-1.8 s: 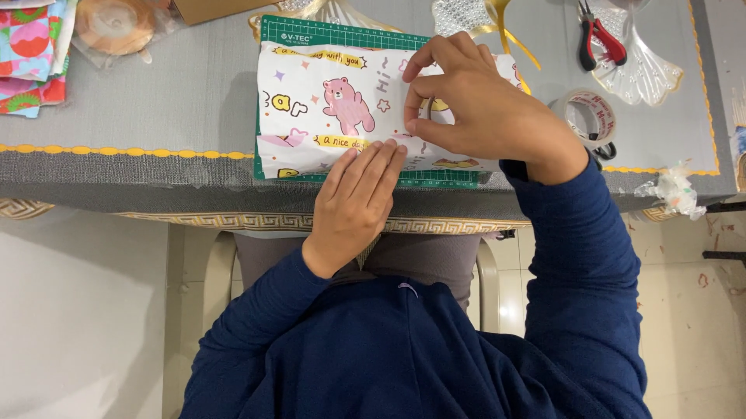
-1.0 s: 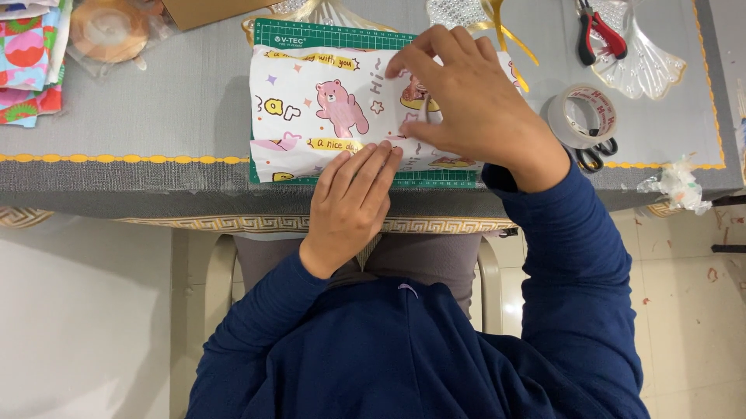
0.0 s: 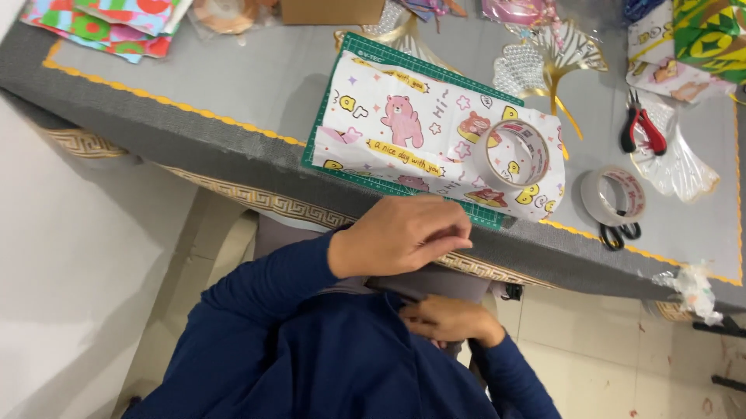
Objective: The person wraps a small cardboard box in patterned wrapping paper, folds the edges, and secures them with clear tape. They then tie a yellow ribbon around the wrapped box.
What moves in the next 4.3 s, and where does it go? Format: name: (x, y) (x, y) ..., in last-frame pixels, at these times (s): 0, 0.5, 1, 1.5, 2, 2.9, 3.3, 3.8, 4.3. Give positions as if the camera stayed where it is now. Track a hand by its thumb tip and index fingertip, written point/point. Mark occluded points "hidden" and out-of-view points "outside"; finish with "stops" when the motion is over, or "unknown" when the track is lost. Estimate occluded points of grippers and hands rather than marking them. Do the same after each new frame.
box in bear-patterned wrapping paper: (434, 135) (419, 146) (397, 141) (399, 143) (400, 149) (422, 163) (429, 162) (444, 135) (451, 113)
clear tape roll: (514, 155) (514, 155) (514, 155) (514, 155) (514, 155) (566, 102) (575, 56) stops
left hand: (466, 237)/(459, 233) (423, 135)/(417, 81) (405, 129)/(399, 75) (406, 135)/(398, 82) (410, 145)/(402, 92) (411, 208)/(426, 205) (403, 193)/(418, 192) (396, 185)/(399, 123) (396, 163)/(415, 115)
right hand: (408, 327)/(425, 335) (461, 359)/(460, 357) (485, 344)/(477, 346) (485, 326)/(469, 327) (486, 303)/(458, 300) (541, 154)/(543, 147) (513, 120)/(503, 125) (492, 200)/(489, 159) (465, 206)/(491, 145)

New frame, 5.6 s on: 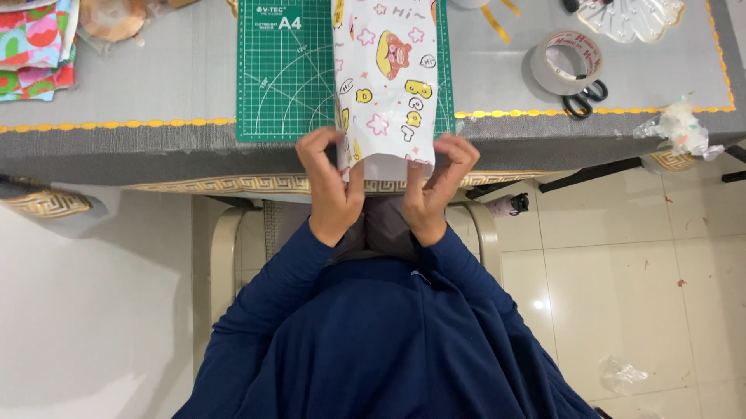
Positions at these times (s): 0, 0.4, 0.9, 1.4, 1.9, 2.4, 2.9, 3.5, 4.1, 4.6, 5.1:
box in bear-patterned wrapping paper: (386, 49) (387, 51) (389, 57) (386, 61) (392, 63) (387, 64) (385, 66) stops
left hand: (356, 157)/(340, 128) (377, 160)/(363, 137) (354, 126)/(359, 85) (355, 116)/(366, 69) (360, 106)/(374, 76) (399, 124)/(353, 73) (379, 119)/(392, 117) (396, 161)/(400, 122) (381, 130)/(378, 123) (385, 121)/(389, 112) (389, 121)/(395, 103)
right hand: (413, 157)/(434, 138) (427, 149)/(423, 131) (437, 148)/(428, 114) (400, 141)/(375, 127) (431, 160)/(431, 145) (391, 143)/(411, 154) (378, 149)/(381, 147) (379, 160)/(385, 163) (413, 120)/(400, 111) (372, 147)/(366, 146) (369, 156)/(387, 133)

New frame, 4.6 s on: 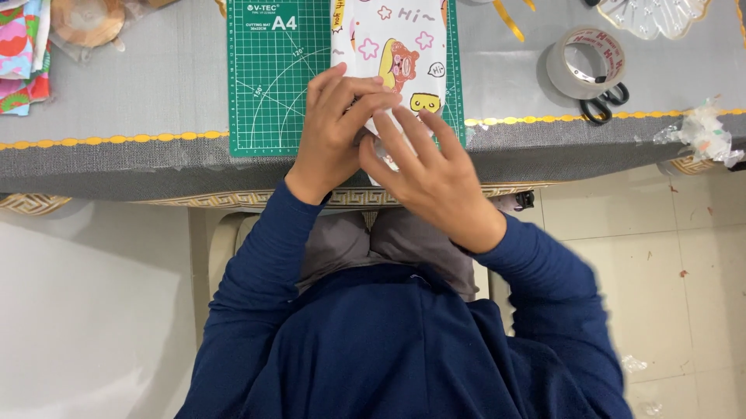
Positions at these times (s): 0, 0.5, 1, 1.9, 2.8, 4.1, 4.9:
box in bear-patterned wrapping paper: (389, 54) (389, 51) (390, 49) (391, 55) (389, 55) (397, 55) (407, 75)
left hand: (391, 110)/(395, 101) (395, 110)/(402, 91) (362, 103)/(372, 123) (372, 113)/(382, 122) (366, 118)/(381, 125) (391, 128)/(391, 101) (404, 96)/(393, 106)
right hand: (379, 139)/(371, 138) (376, 149)/(394, 124) (381, 154)/(379, 142) (380, 173)/(367, 169) (371, 179)/(361, 172) (406, 109)/(405, 114) (528, 242)/(497, 242)

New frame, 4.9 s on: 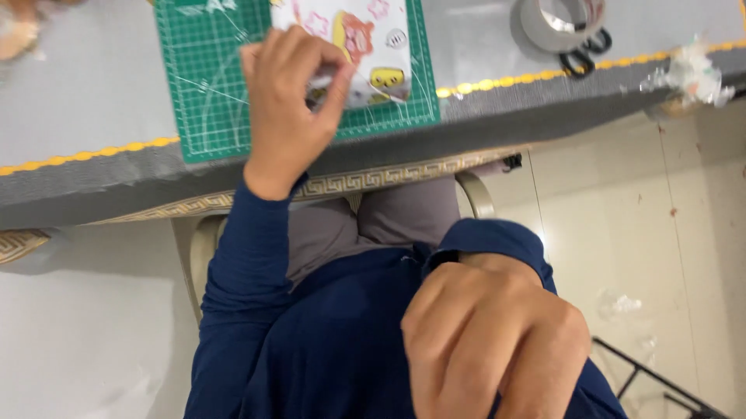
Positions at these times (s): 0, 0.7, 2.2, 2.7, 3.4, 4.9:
box in bear-patterned wrapping paper: (343, 35) (370, 34) (330, 4) stops
clear tape roll: (562, 16) (562, 16) (452, 126) (377, 146) (411, 159) (490, 107)
black-handled scissors: (578, 45) (578, 45) (578, 45) (578, 45) (578, 45) (559, 37)
left hand: (351, 60)/(341, 74) (357, 61)/(346, 37) (425, 195)/(432, 140) (406, 190)/(396, 182) (418, 203)/(414, 163) (483, 101)/(487, 46)
right hand: (486, 225)/(455, 226) (356, 132)/(346, 128) (452, 166)/(464, 161) (451, 186)/(444, 129) (462, 164)/(449, 175) (574, 65)/(578, 34)

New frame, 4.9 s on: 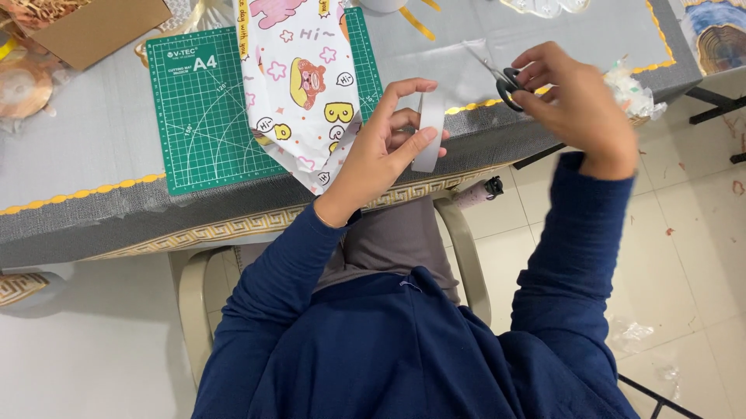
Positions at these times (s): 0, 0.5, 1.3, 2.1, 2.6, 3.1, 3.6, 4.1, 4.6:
box in bear-patterned wrapping paper: (300, 70) (300, 70) (300, 70) (300, 70) (300, 70) (296, 64) (308, 66) (319, 89) (330, 95)
clear tape roll: (428, 130) (434, 140) (428, 141) (432, 148) (477, 75) (469, 62) stops
black-handled scissors: (502, 79) (499, 117) (494, 117) (493, 78) (456, 63) stops
left hand: (435, 130)/(433, 88) (443, 139)/(444, 97) (441, 141)/(443, 99) (435, 158)/(422, 81) (319, 146)/(297, 110) (309, 128)/(268, 80) (316, 126)/(281, 89) (331, 122)/(296, 89) (334, 123)/(297, 89)
right hand: (520, 100)/(518, 77) (515, 134)/(501, 103) (510, 125)/(493, 103) (489, 114)/(483, 78) (509, 50)/(513, 69) (483, 36)/(497, 21) (330, 120)/(331, 98) (343, 142)/(345, 115) (361, 185)/(362, 176)

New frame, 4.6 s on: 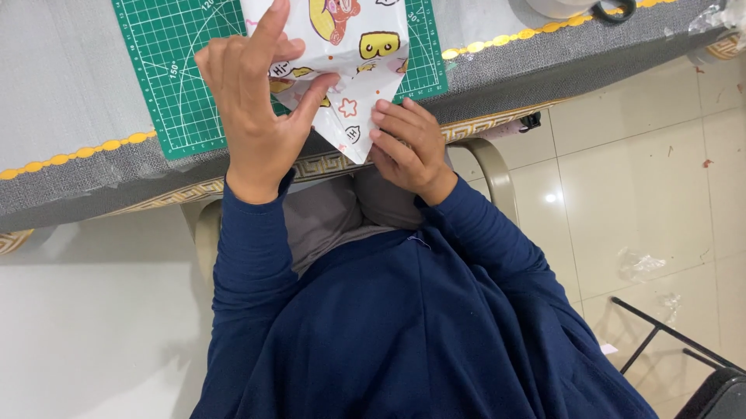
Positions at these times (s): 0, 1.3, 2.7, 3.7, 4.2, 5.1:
box in bear-patterned wrapping paper: (329, 26) outside outside outside outside outside
left hand: (336, 62)/(279, 19) (353, 98)/(304, 46) (332, 86)/(293, 14) (333, 90)/outside (339, 93)/(231, 7) (260, 52)/outside
right hand: (372, 143)/(373, 134) (344, 72)/(353, 80) outside (348, 24)/(356, 34) (345, 71)/(351, 71) outside

